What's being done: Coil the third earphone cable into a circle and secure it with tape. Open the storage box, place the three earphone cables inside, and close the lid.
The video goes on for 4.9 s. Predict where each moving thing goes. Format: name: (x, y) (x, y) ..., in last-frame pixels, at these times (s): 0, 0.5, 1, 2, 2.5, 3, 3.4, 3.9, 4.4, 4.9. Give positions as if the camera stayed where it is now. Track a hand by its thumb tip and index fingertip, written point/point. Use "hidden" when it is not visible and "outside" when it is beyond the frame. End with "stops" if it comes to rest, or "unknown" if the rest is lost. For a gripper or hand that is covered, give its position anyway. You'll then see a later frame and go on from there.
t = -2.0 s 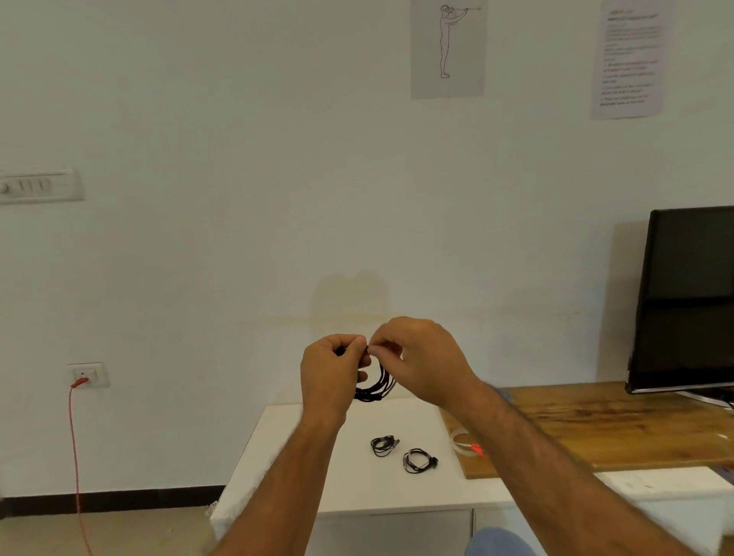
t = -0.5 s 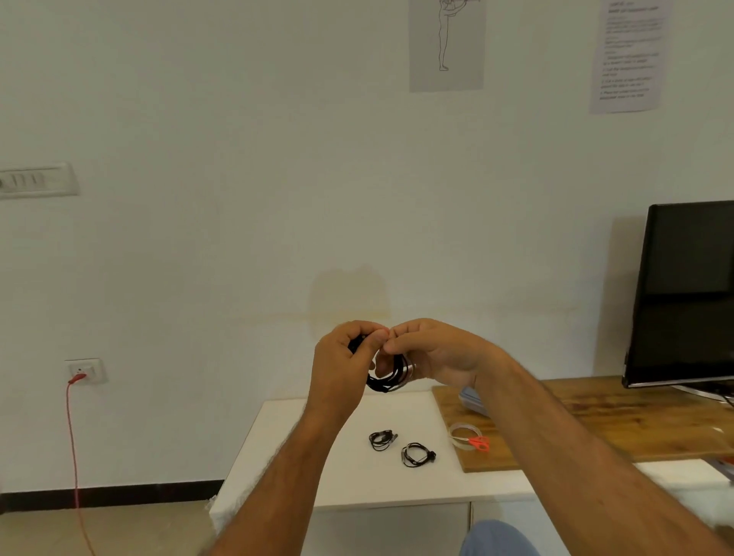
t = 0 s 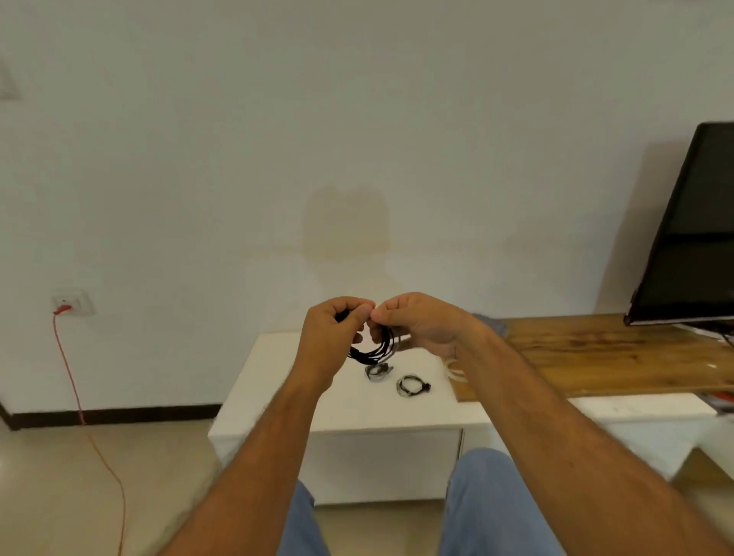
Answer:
large coiled black earphones: (372, 342) (350, 374) (343, 391) (348, 403) stops
clear plastic storage box: (474, 337) (474, 337) (474, 337) (474, 337) (474, 337) (474, 337) (474, 337) (480, 340) (457, 330) (355, 342)
gray square box lid: (491, 324) (491, 324) (491, 324) (491, 324) (491, 324) (491, 324) (491, 324) (483, 330) (459, 322) (354, 331)
left hand: (366, 306)/(375, 307) (338, 352)/(343, 352) (322, 370)/(333, 378) (328, 384)/(334, 385) (333, 377)/(334, 373) (363, 366)/(364, 357) (410, 326)/(411, 323) (462, 322)/(455, 323) (432, 316)/(438, 322) (329, 334)/(345, 335)
right hand: (367, 315)/(371, 329) (354, 361)/(357, 356) (352, 382)/(354, 377) (359, 385)/(360, 390) (372, 384)/(369, 385) (413, 358)/(411, 361) (473, 327)/(471, 330) (500, 330)/(504, 340) (477, 324)/(474, 327) (375, 328)/(371, 330)

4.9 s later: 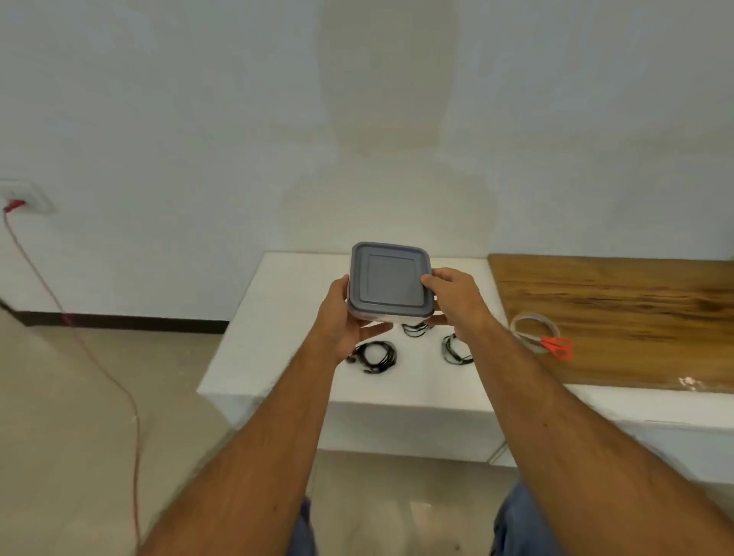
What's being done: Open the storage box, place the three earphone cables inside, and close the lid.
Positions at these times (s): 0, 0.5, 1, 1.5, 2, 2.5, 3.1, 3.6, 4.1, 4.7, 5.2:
clear plastic storage box: (391, 295) (328, 357) (321, 344) (312, 343) (307, 340) (306, 334) (311, 329) (310, 333) (322, 315) (313, 322) (315, 324)
gray square box lid: (391, 279) (327, 339) (322, 330) (316, 329) (309, 321) (310, 315) (301, 299) (303, 304) (377, 295) (383, 278) (372, 284)
left hand: (352, 282)/(377, 282) (280, 339)/(319, 335) (295, 334)/(317, 336) (293, 336)/(310, 334) (301, 332)/(306, 323) (303, 338)/(302, 314) (306, 340)/(302, 307) (299, 330)/(293, 314) (290, 333)/(282, 316) (292, 326)/(286, 326) (297, 332)/(296, 345)
right hand: (424, 277)/(417, 278) (352, 332)/(367, 300) (297, 373)/(299, 357) (296, 355)/(298, 338) (298, 337)/(307, 339) (292, 335)/(305, 336) (292, 305)/(301, 307) (294, 316)/(301, 313) (395, 278)/(393, 278) (401, 280)/(405, 280) (396, 294)/(401, 301)

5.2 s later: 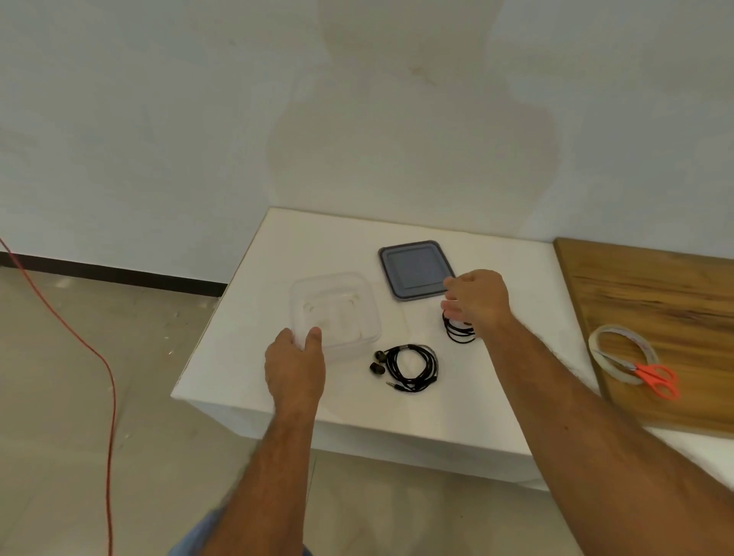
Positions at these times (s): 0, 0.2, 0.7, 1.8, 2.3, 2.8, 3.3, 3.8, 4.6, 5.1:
large coiled black earphones: (409, 367) (409, 367) (402, 364) (369, 297) (338, 306) (347, 315) (407, 365) stops
thin coiled black earphones: (529, 365) (529, 365) (529, 365) (529, 365) (529, 365) (529, 365) (529, 365) (524, 366) (515, 368) (506, 340)
clear plastic storage box: (335, 314) (408, 374) stops
left hand: (311, 326)/(309, 340) (315, 316)/(299, 306) (410, 382)/(406, 411) (351, 316)/(351, 321) (288, 279)/(312, 304) (320, 294)/(328, 321) (386, 350)/(378, 379) (470, 370)/(469, 376) (528, 326)/(518, 318) (499, 303)/(500, 310)
right hand: (445, 284)/(449, 292) (431, 333)/(441, 341) (403, 343)/(403, 332) (375, 279)/(375, 279) (346, 290)/(344, 293) (366, 290)/(369, 295) (408, 326)/(410, 321) (513, 348)/(509, 340) (551, 360)/(544, 354) (530, 322)/(536, 321)

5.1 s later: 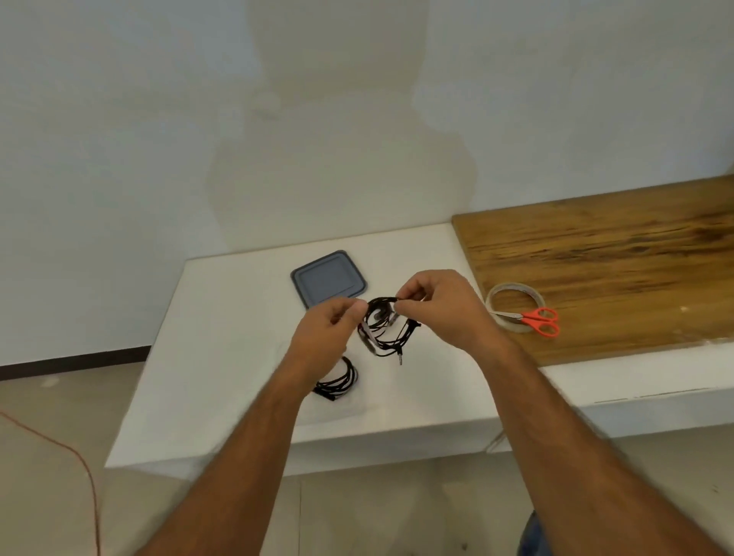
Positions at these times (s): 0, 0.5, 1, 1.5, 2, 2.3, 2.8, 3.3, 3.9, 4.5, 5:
thin coiled black earphones: (388, 328) (316, 382) (319, 389) (324, 394) stops
small coiled black earphones: (380, 315) (380, 315) (380, 315) (380, 315) (371, 323) (363, 309) (298, 364) (301, 376) (308, 374) stops
left hand: (361, 299)/(371, 303) (287, 362)/(289, 360) (287, 352)/(292, 346) (310, 335)/(315, 329) (296, 331)/(299, 325) (297, 332)/(297, 330) (273, 351)/(271, 351) (280, 360)/(279, 355) (274, 349)/(273, 348) (274, 345)/(275, 347) (283, 321)/(286, 333)
right hand: (397, 307)/(398, 305) (313, 359)/(313, 360) (322, 365)/(321, 364) (359, 310)/(364, 312) (380, 311)/(384, 306) (371, 297)/(374, 298) (310, 347)/(312, 351) (304, 352)/(317, 354) (345, 290)/(356, 302) (350, 291)/(366, 295) (352, 281)/(350, 275)

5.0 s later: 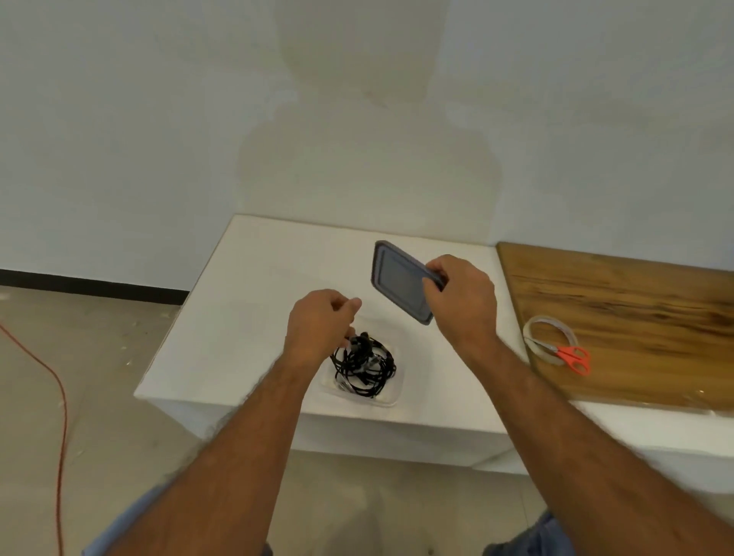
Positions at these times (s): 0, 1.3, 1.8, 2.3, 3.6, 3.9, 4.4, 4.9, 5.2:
gray square box lid: (405, 282) (366, 352) (364, 357) (365, 357) (363, 360) (361, 357) stops
left hand: (354, 298)/(352, 310) (329, 334)/(329, 330) (330, 336)/(328, 329) (330, 337)/(330, 344) (328, 341)/(325, 353) (326, 339)/(316, 362) (322, 382)/(312, 377) (324, 325)/(317, 339) (331, 312)/(330, 330)
right hand: (431, 278)/(429, 272) (402, 364)/(406, 369) (401, 367)/(412, 341) (398, 367)/(404, 369) (396, 356)/(408, 369) (383, 386)/(398, 393) (385, 388)/(396, 396) (400, 331)/(406, 348) (394, 325)/(395, 341)

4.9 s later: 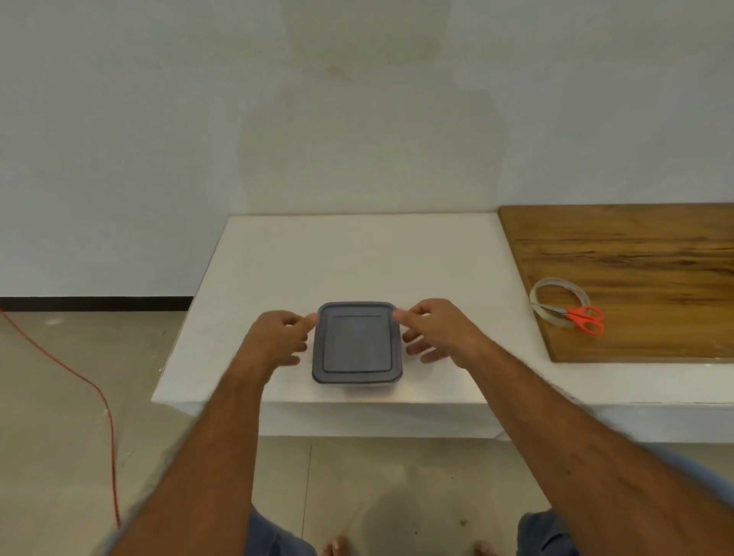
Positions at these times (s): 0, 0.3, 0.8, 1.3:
clear plastic storage box: (357, 354) (357, 352) (358, 355) (441, 339)
gray square box lid: (357, 343) (357, 340) (359, 343) (441, 328)
left hand: (317, 314)/(312, 329) (325, 300)/(327, 317) (315, 326)/(321, 344) (400, 340)/(412, 333)
right hand: (393, 310)/(403, 327) (390, 305)/(393, 321) (398, 335)/(405, 344) (486, 344)/(480, 340)

